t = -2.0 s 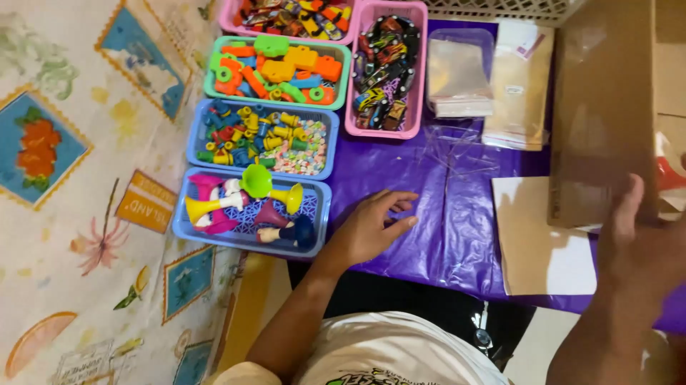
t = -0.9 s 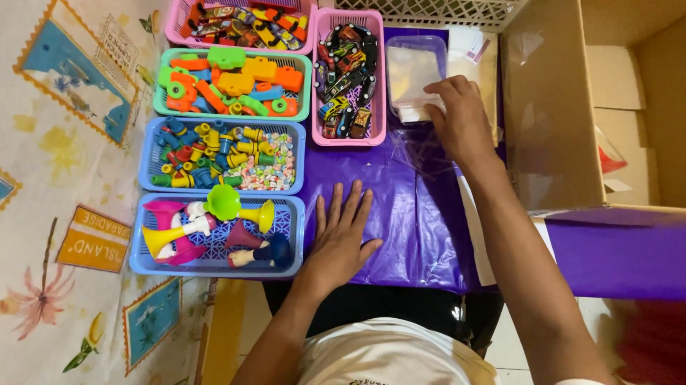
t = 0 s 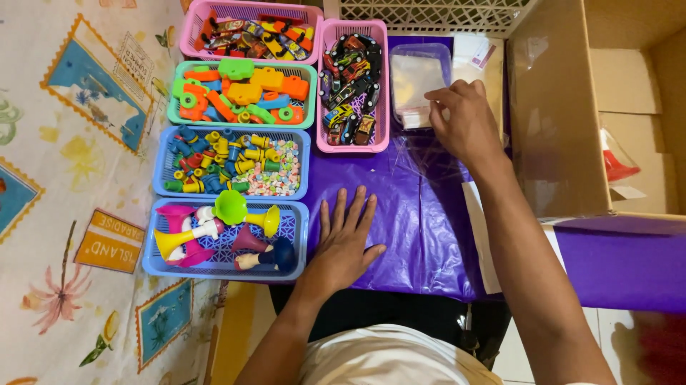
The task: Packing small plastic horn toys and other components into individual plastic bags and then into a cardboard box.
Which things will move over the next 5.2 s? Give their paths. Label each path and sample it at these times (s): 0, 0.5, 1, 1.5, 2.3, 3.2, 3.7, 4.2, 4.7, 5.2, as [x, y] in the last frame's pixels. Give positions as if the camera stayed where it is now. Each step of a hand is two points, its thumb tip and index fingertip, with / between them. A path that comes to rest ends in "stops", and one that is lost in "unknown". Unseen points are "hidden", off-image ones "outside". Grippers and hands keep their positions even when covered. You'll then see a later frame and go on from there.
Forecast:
small clear plastic bag: hidden [419, 104] [390, 212] [398, 222] [396, 213] [371, 220] [369, 217] [372, 216] [367, 218] [364, 219]
left hand: [384, 246]/[375, 197] [384, 247]/[375, 198] [379, 218]/[382, 186] [391, 246]/[383, 205] [391, 239]/[338, 163] [379, 217]/[378, 178] [379, 224]/[384, 183] [378, 222]/[388, 186] [374, 214]/[383, 184] [371, 209]/[383, 183]
right hand: [433, 105]/[428, 100] [425, 137]/[426, 123] [425, 211]/[420, 202] [421, 236]/[424, 223] [416, 241]/[425, 232] [393, 253]/[376, 232] [389, 255]/[374, 231] [387, 259]/[368, 233] [379, 258]/[364, 231] [382, 262]/[361, 241]

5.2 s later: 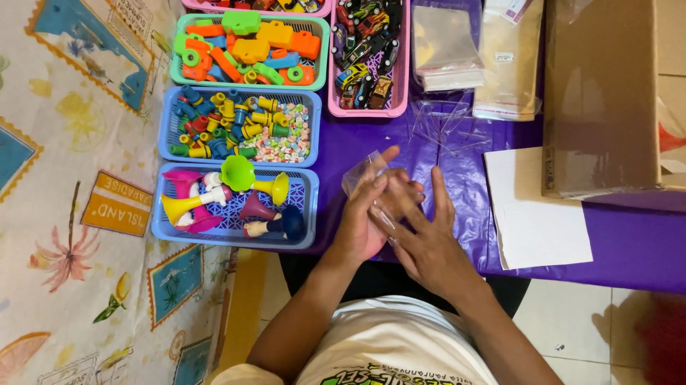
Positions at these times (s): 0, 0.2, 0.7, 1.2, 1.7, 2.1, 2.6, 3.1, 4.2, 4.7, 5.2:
small clear plastic bag: [375, 188] [376, 188] [375, 187] [376, 188] [388, 194] [387, 194] [383, 207] [372, 200] [366, 171] stops
left hand: [383, 177]/[397, 150] [383, 176]/[397, 150] [381, 177]/[393, 149] [379, 175]/[402, 152] [367, 181]/[380, 137] [379, 191]/[376, 142] [373, 247]/[408, 174] [370, 223]/[383, 178] [301, 189]/[312, 173] [231, 200]/[228, 177] [226, 174]/[222, 158]
right hand: [393, 234]/[372, 211] [392, 236]/[371, 211] [391, 236]/[379, 203] [389, 235]/[375, 206] [397, 239]/[381, 208] [398, 245]/[378, 215] [403, 252]/[376, 228] [419, 238]/[392, 213] [402, 215]/[388, 211] [284, 234]/[267, 211] [278, 164]/[267, 150]

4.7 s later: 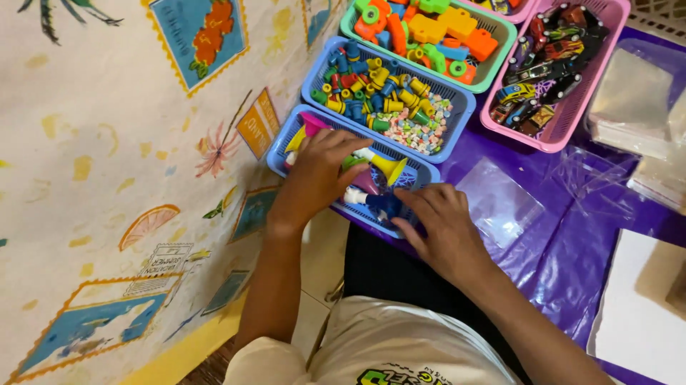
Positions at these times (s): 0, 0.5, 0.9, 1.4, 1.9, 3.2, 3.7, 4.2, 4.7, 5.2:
green toy stamp: hidden hidden [417, 117] [433, 133] [491, 197] [541, 250] [534, 258] [538, 261] [540, 268] [531, 263]
yellow stamp cap: hidden hidden hidden [444, 130] [505, 199] [562, 255] [554, 262] [563, 268] [560, 273] [555, 274]
left hand: [365, 167]/[374, 145] [375, 142]/[382, 126] [395, 129]/[398, 113] [433, 145]/[446, 109] [483, 199]/[496, 190] [534, 255]/[544, 245] [527, 262]/[536, 250] [538, 264]/[548, 253] [540, 273]/[556, 260] [536, 273]/[535, 259]
right hand: [398, 220]/[394, 193] [420, 152]/[416, 135] [414, 126]/[419, 106] [435, 148]/[448, 120] [484, 208]/[503, 188] [539, 258]/[561, 245] [539, 266]/[558, 253] [552, 270]/[560, 254] [542, 275]/[553, 264] [544, 277]/[554, 268]

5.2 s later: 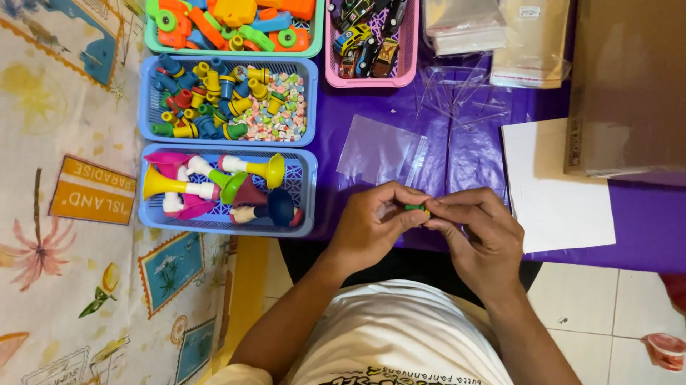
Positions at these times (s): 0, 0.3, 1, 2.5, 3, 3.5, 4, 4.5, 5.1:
green toy stamp: [414, 207] [416, 206] [416, 205] [427, 204] [425, 201] [431, 195] [494, 210] [572, 203] [566, 193]
yellow stamp cap: [427, 213] [429, 212] [428, 211] [458, 204] [450, 199] [444, 194] [444, 194] [444, 194] hidden
white paper sheet: [557, 186] [557, 186] [557, 186] [557, 186] [557, 186] [557, 186] [557, 186] [547, 182] [536, 179]
left hand: [424, 214]/[422, 199] [427, 211]/[424, 199] [427, 208]/[424, 197] [420, 208]/[428, 187] [420, 207]/[430, 163] [431, 203]/[428, 156] [499, 218]/[505, 169] [537, 203]/[551, 161] [513, 214]/[526, 153]
right hand: [425, 217]/[429, 205] [430, 214]/[429, 204] [425, 213]/[428, 201] [468, 206]/[464, 193] [448, 194]/[447, 182] [471, 184]/[465, 169] [518, 211]/[514, 190] [589, 207]/[598, 168] [572, 198]/[602, 163]

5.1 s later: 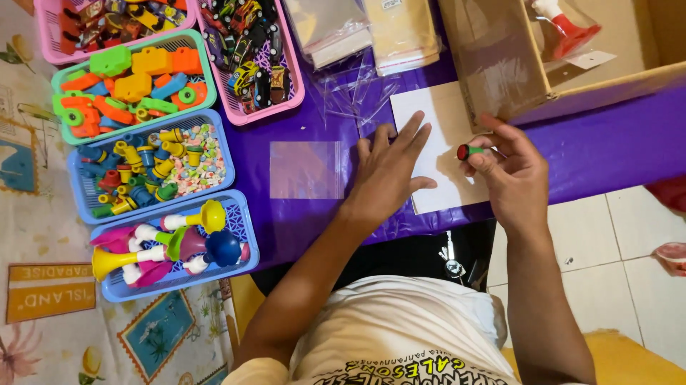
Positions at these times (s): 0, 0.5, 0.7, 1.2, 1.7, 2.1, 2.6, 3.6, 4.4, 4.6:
green toy stamp: [468, 152] [456, 155] [438, 155] [425, 146] [465, 149] [439, 151] [427, 154] [449, 155] [395, 182] [394, 183]
left hand: [434, 186]/[425, 127] [425, 198]/[415, 160] [423, 200]/[414, 160] [420, 200]/[412, 162] [419, 202]/[412, 163] [421, 202]/[413, 163] [420, 201]/[413, 162] [418, 202]/[412, 160] [369, 199]/[361, 172] [367, 192]/[363, 176]
right hand: [473, 155]/[488, 116] [460, 158]/[461, 145] [442, 157]/[439, 144] [426, 145]/[428, 146] [466, 156]/[463, 142] [442, 154]/[443, 150] [433, 151]/[430, 162] [455, 154]/[449, 142] [407, 175]/[402, 168] [405, 179]/[401, 172]

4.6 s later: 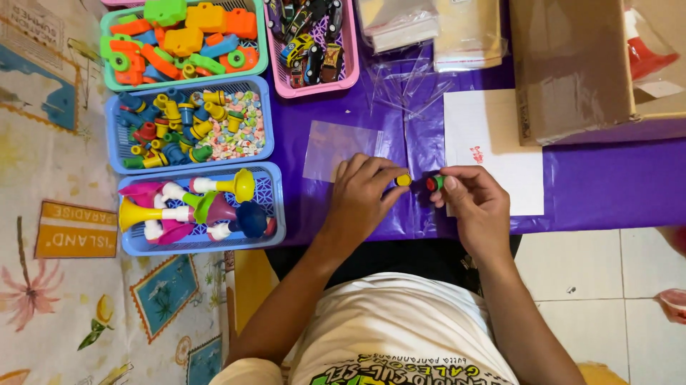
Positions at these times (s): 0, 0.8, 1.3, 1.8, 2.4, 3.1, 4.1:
green toy stamp: [435, 183] [411, 191] [405, 201] [405, 212] [410, 204] [406, 222] [399, 220]
yellow stamp cap: [403, 181] [400, 191] [395, 202] [396, 215] [398, 213] [401, 236] hidden
left hand: [407, 188]/[406, 171] [404, 200]/[405, 175] [400, 209]/[401, 190] [403, 221]/[398, 203] [407, 223]/[407, 193] [396, 233]/[395, 225] [401, 220]/[409, 197]
right hand: [449, 180]/[444, 172] [420, 196]/[423, 184] [413, 205]/[415, 191] [415, 211]/[415, 200] [422, 205]/[426, 193] [399, 240]/[414, 204] [396, 232]/[414, 207]

